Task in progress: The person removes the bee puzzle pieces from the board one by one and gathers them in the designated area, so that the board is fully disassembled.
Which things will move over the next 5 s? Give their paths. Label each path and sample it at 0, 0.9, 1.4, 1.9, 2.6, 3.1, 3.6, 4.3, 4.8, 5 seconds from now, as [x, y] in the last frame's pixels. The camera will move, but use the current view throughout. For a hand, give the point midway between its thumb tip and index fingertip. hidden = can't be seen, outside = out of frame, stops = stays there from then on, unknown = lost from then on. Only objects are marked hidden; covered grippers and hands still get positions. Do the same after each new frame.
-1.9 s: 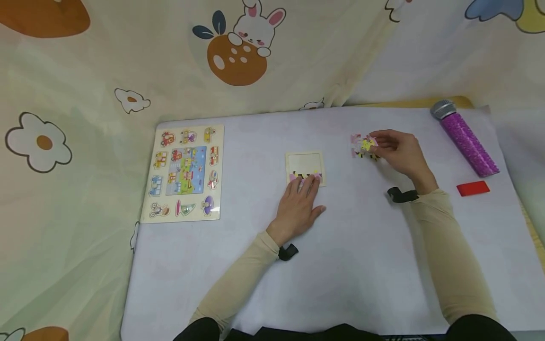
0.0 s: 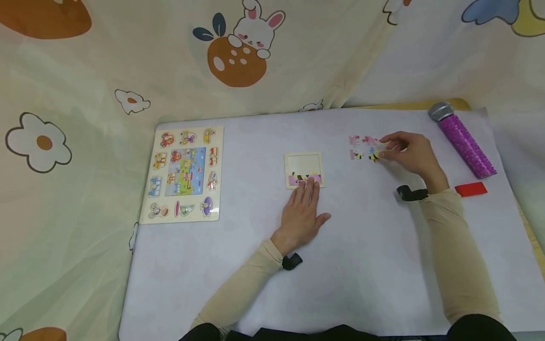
pink corner jigsaw piece with bee stripes: [294, 179] [294, 179] [292, 179] [294, 178] [291, 179] [298, 174] [328, 162] [359, 161] [359, 168] [359, 169]
right hand: [383, 147] [303, 169] [296, 175] [295, 177] [293, 179] [302, 170] [330, 156] [366, 161] [365, 170] [364, 171]

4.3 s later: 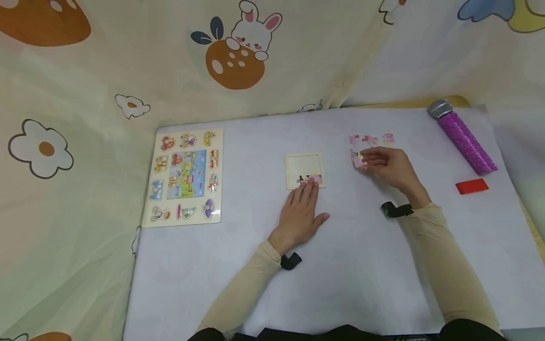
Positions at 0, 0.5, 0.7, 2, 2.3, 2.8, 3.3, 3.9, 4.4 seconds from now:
pink edge jigsaw piece with black marks: [304, 179] [304, 179] [304, 179] [304, 180] [304, 180] [304, 181] [306, 172] [333, 155] [371, 156]
right hand: [366, 161] [365, 169] [364, 170] [310, 176] [309, 180] [309, 179] [312, 172] [339, 156] [376, 156]

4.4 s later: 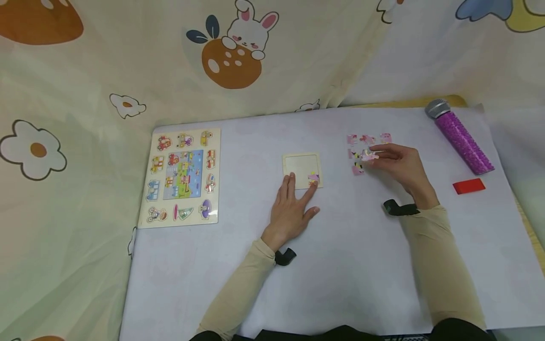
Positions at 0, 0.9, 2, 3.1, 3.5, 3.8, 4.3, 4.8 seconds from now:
pink edge jigsaw piece with black marks: [369, 156] [374, 171] stops
pink corner jigsaw piece with orange patch: [313, 178] [313, 178] [313, 178] [314, 179] [315, 180] [316, 181] [339, 174] [394, 168]
right hand: [374, 156] [381, 170] [374, 166] [317, 178] [319, 177] [318, 178] [345, 173] [401, 167]

